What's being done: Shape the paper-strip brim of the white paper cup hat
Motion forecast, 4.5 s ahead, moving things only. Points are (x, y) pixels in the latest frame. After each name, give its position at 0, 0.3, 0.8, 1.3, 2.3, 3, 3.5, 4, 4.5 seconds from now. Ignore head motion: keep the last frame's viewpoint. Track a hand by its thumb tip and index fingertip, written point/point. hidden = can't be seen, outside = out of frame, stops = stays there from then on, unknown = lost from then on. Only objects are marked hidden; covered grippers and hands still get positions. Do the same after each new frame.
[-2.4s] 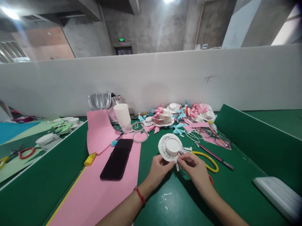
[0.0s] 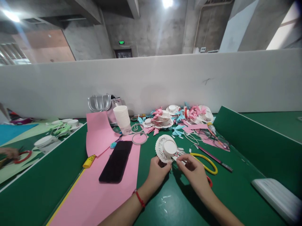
right hand: (177, 161)/(178, 163) (175, 162)/(177, 163) (173, 164)/(175, 158) (173, 166)/(175, 159) (176, 167)/(171, 166) (176, 161)/(175, 161) (175, 161)/(176, 162) (176, 162)/(177, 164) (176, 162)/(177, 164)

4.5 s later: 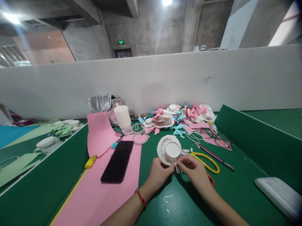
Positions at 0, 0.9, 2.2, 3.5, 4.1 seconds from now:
white paper cup hat: (171, 150) (169, 148) (164, 149) (172, 150) (176, 148)
left hand: (178, 164)/(177, 159) (175, 163)/(174, 158) (173, 159)/(171, 155) (180, 165)/(179, 159) (179, 164)/(178, 162)

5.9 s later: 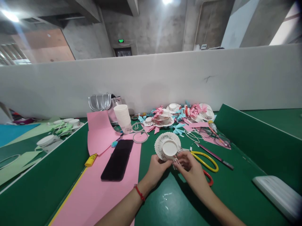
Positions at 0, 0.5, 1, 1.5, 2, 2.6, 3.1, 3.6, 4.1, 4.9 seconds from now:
white paper cup hat: (168, 148) (166, 146) (167, 147) (164, 146) (167, 146) (171, 147) (173, 146) (173, 147) (175, 147) (169, 145)
left hand: (176, 161)/(176, 157) (174, 159)/(173, 157) (175, 159)/(174, 158) (172, 157)/(168, 160) (174, 158)/(175, 156) (178, 162)/(177, 157) (178, 162)/(178, 157) (178, 163)/(177, 157) (178, 163)/(176, 158) (175, 159)/(173, 154)
right hand: (174, 162)/(177, 158) (174, 163)/(174, 164) (174, 164)/(175, 166) (178, 165)/(173, 164) (178, 163)/(174, 163) (178, 159)/(179, 160) stops

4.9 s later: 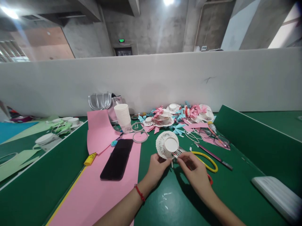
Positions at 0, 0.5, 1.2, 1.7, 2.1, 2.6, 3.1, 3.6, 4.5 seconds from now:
white paper cup hat: (169, 145) (169, 146) (163, 146) (163, 146) (165, 146) (172, 149) (176, 148) (174, 147) (170, 147)
left hand: (175, 159)/(173, 154) (176, 160)/(176, 156) (171, 157)/(168, 158) (171, 157)/(168, 158) (174, 157)/(173, 153) (176, 162)/(177, 160) (176, 161)/(176, 159) (177, 161)/(177, 158) (174, 159)/(174, 156)
right hand: (178, 159)/(178, 159) (175, 164)/(174, 165) (177, 167)/(172, 166) (178, 164)/(174, 164) (178, 165)/(173, 164) (177, 160)/(177, 163) (178, 159)/(180, 160) (177, 159)/(182, 149) (177, 159)/(184, 151)

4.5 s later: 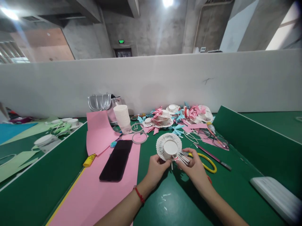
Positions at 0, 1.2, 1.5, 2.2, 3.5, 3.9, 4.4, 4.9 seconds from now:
white paper cup hat: (169, 148) (163, 146) (162, 146) (171, 150) (170, 150) stops
left hand: (174, 160)/(173, 157) (172, 157)/(170, 155) (170, 156)/(169, 155) (175, 162)/(175, 161) (175, 162)/(173, 165) (176, 163)/(175, 161) (176, 162)/(174, 156) (175, 162)/(173, 157)
right hand: (176, 160)/(183, 152) (177, 166)/(172, 160) (178, 164)/(174, 163) (177, 162)/(176, 164) (176, 161)/(177, 163) (175, 161)/(176, 163) (180, 156)/(182, 154) (175, 160)/(180, 151)

